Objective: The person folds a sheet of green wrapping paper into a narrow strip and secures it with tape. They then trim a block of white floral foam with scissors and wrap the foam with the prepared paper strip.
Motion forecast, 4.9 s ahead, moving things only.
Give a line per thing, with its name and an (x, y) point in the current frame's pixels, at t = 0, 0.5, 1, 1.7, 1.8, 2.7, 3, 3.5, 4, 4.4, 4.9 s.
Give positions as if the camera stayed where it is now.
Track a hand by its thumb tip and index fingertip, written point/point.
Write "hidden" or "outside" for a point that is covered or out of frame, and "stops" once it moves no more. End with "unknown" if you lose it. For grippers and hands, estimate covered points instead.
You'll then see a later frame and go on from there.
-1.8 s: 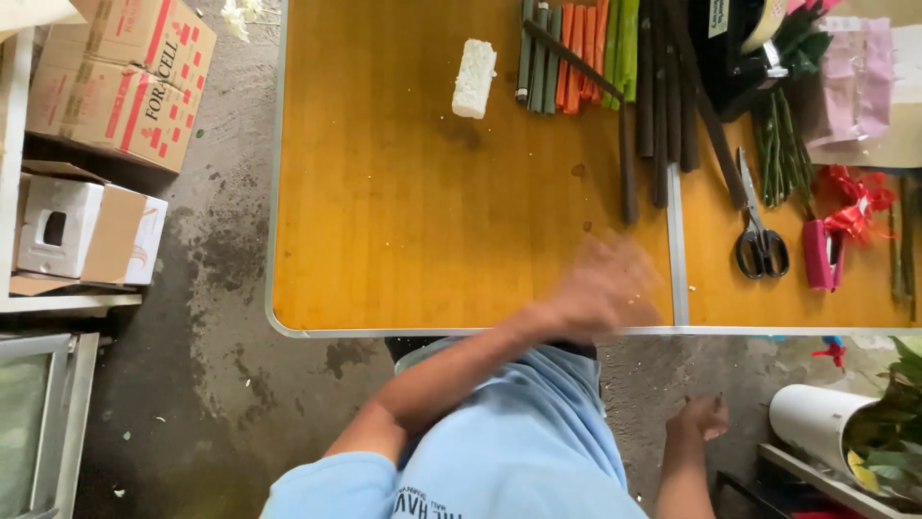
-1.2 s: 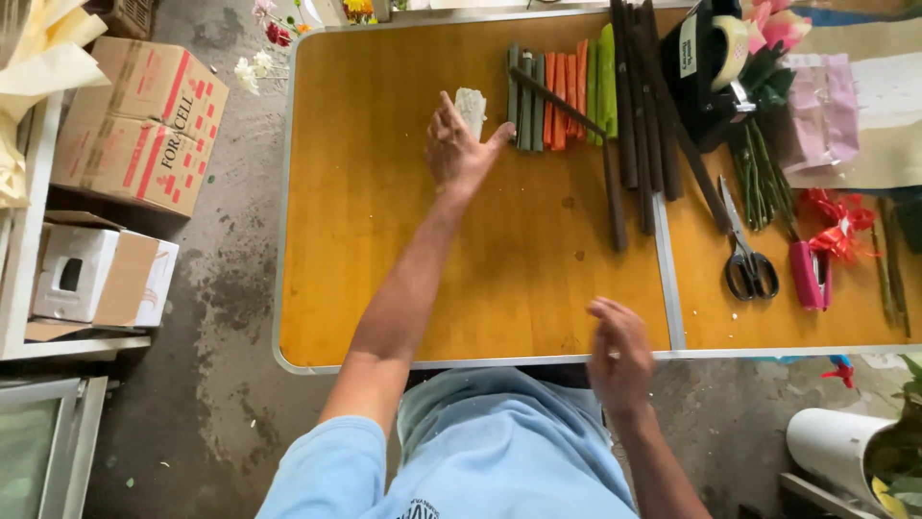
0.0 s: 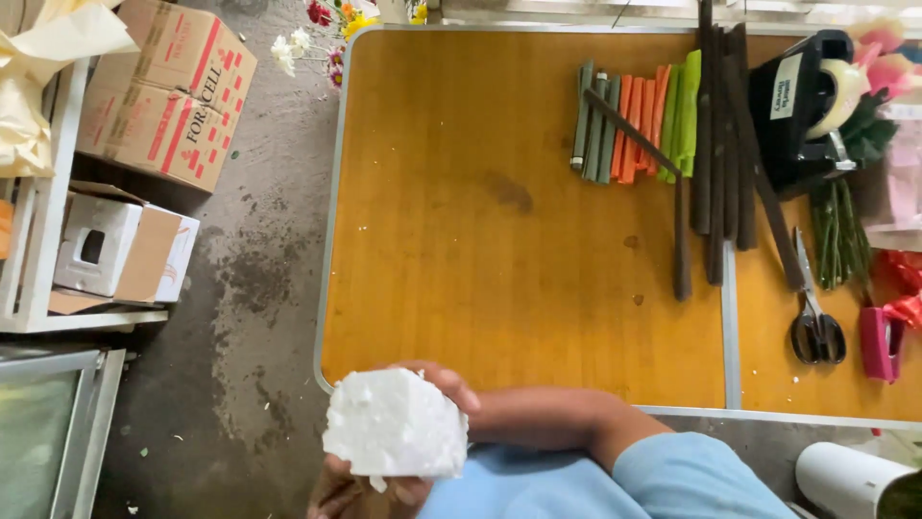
white foam block: (395, 424) (426, 441) (400, 384) (536, 253) (549, 243) (547, 188) (535, 182) (542, 181) (560, 194) (556, 191) (547, 181)
folded dark brown paper strip: (680, 187) (680, 187) (680, 187) (680, 187) (690, 171) (597, 257) (573, 247) (574, 250) (583, 243) (582, 238) (568, 250)
left hand: (396, 449)/(419, 366) (446, 498)/(460, 401) (414, 443)/(419, 341) (559, 272)/(533, 235) (557, 247)/(552, 226) (542, 185)/(551, 177) (527, 180)/(548, 173) (560, 197)/(548, 187) (581, 233)/(570, 194) (580, 226)/(568, 191) (550, 200)/(554, 174)
right hand: (349, 301)/(333, 276) (355, 211)/(349, 180) (493, 244)/(508, 204) (670, 185)/(695, 157) (677, 178)/(706, 146) (600, 233)/(612, 187) (575, 217)/(582, 195) (577, 212)/(589, 200) (594, 211)/(602, 211) (593, 214)/(598, 210) (569, 228)/(576, 220)

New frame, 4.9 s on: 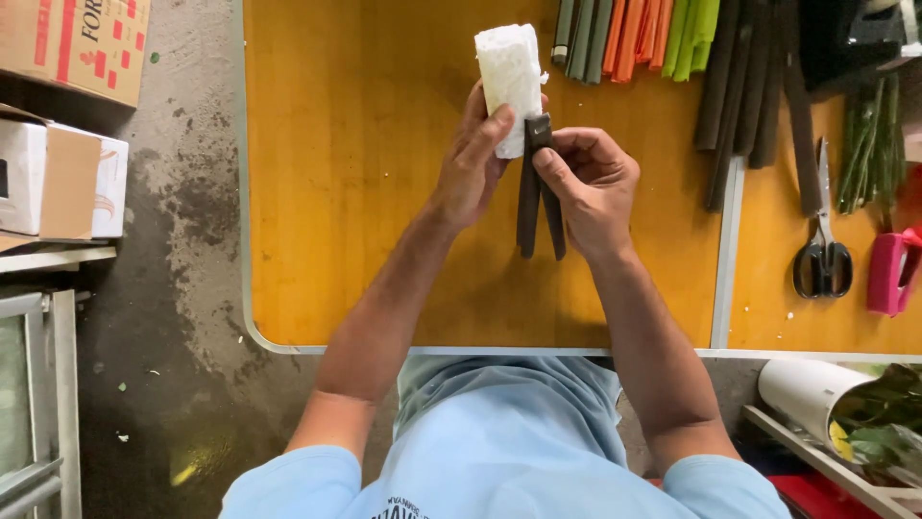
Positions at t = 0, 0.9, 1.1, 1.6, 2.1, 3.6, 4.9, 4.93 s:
white foam block: (510, 87) (498, 81) (484, 77) (520, 82) (546, 63) (539, 74) (533, 79) (532, 79)
folded dark brown paper strip: (537, 185) (517, 188) (518, 173) (533, 198) (569, 213) (573, 204) (568, 216) (570, 216)
left hand: (514, 114)/(521, 76) (530, 123)/(519, 88) (524, 134)/(500, 73) (546, 146)/(524, 54) (573, 116)/(565, 72) (563, 121)/(543, 74) (561, 126)/(568, 117) (563, 127)/(568, 117)
right hand: (540, 154)/(549, 142) (529, 165)/(536, 152) (514, 183)/(526, 169) (524, 181)/(513, 171) (561, 149)/(565, 150) (546, 147)/(561, 155) (552, 159)/(563, 173) (552, 159)/(563, 172)

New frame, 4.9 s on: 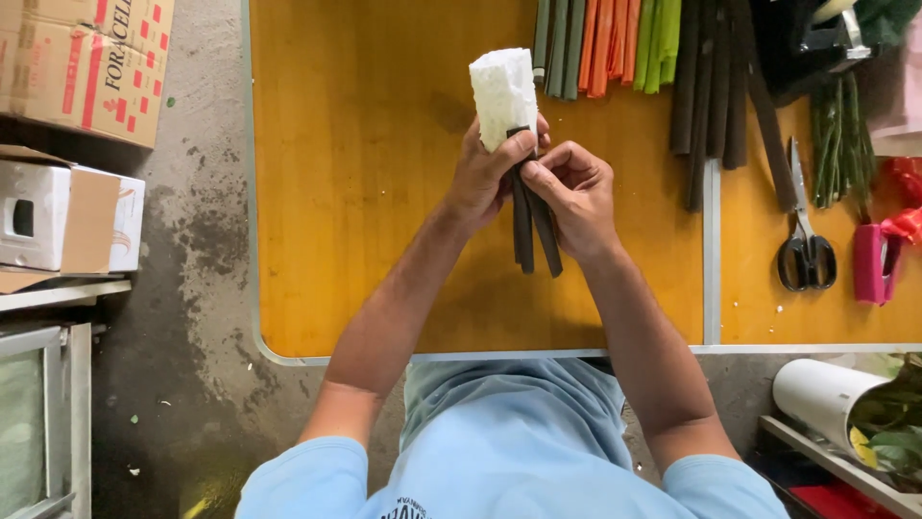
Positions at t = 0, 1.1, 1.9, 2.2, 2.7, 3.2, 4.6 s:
white foam block: (504, 95) (467, 79) (545, 30) (553, 33) (557, 35) (552, 29) outside
folded dark brown paper strip: (527, 200) (494, 182) (543, 147) (546, 153) (558, 148) (554, 150) (553, 188)
left hand: (534, 135)/(539, 127) (507, 120)/(509, 114) (566, 85)/(557, 71) (574, 89)/(561, 77) (544, 58)/(560, 63) (572, 86)/(528, 38) (614, 133)/(616, 107)
right hand: (529, 165)/(540, 177) (506, 186)/(504, 159) (549, 150)/(549, 138) (555, 148)/(553, 149) (563, 142)/(555, 137) (558, 141)/(552, 140) outside

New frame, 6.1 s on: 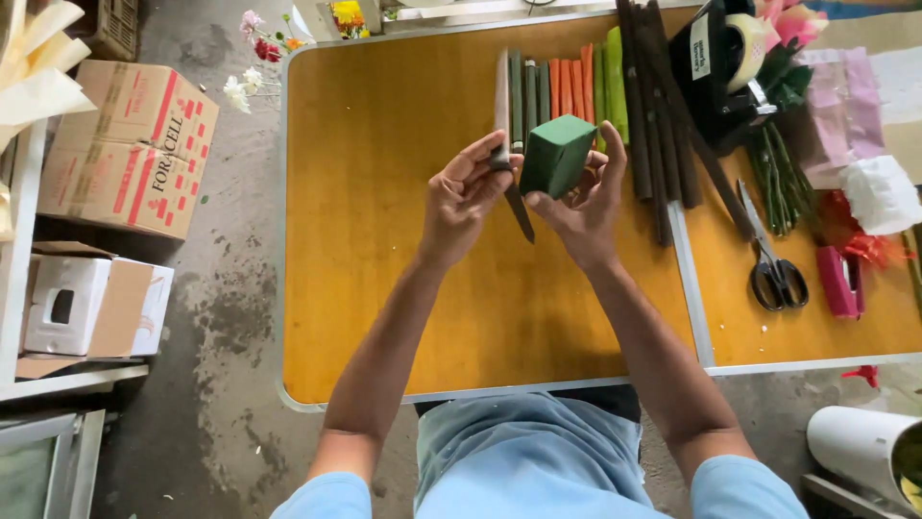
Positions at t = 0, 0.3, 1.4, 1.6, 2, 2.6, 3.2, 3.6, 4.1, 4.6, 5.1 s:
folded dark brown paper strip: (507, 176) (506, 207) (509, 245) (515, 239) (521, 244) (527, 236) (510, 242) (498, 216) (495, 211) (451, 218) (483, 234)
green floral foam block: (556, 156) (557, 174) (537, 166) (538, 161) (532, 168) (532, 166) (509, 165) (480, 168) (476, 159) stops
left hand: (511, 177)/(504, 134) (506, 185)/(504, 159) (528, 191)/(509, 183) (530, 183)/(510, 162) (521, 185)/(512, 166) (520, 195)/(514, 167) (503, 187)/(493, 170) (473, 174)/(452, 176) (477, 172)/(497, 173) (401, 170)/(433, 182) (449, 171)/(469, 184)
right hand: (526, 197)/(610, 128) (519, 213)/(603, 139) (550, 190)/(571, 158) (553, 187)/(574, 157) (531, 201)/(566, 164) (531, 196)/(563, 163) (519, 207)/(542, 168) (509, 217)/(514, 209) (510, 223)/(510, 212) (487, 243)/(487, 245) (486, 242)/(487, 237)

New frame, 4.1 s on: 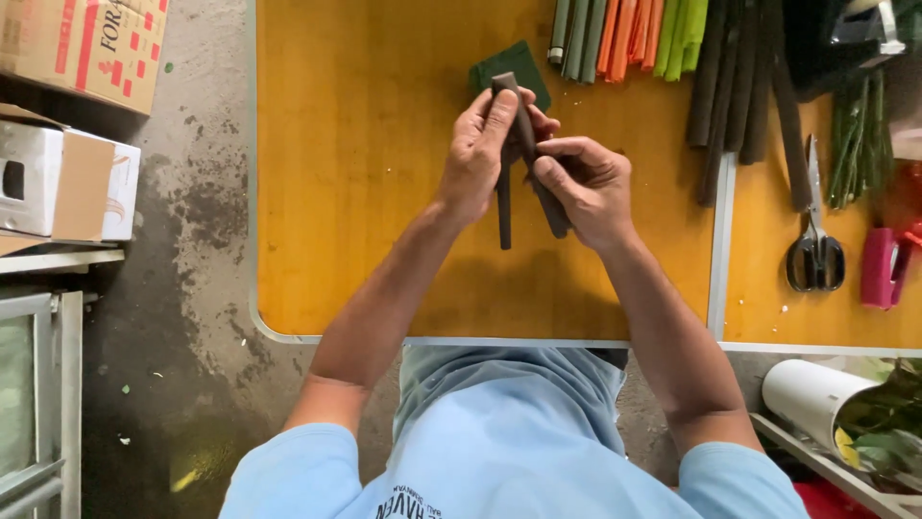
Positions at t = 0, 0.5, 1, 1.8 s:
folded dark brown paper strip: (520, 150) (464, 154) (500, 177) (509, 151)
left hand: (506, 97)/(530, 100) (406, 84)/(447, 103) (470, 91)/(492, 112) (469, 87)/(512, 85)
right hand: (537, 168)/(538, 152) (503, 188)/(503, 190) (502, 184)/(503, 177) (519, 178)/(523, 186)

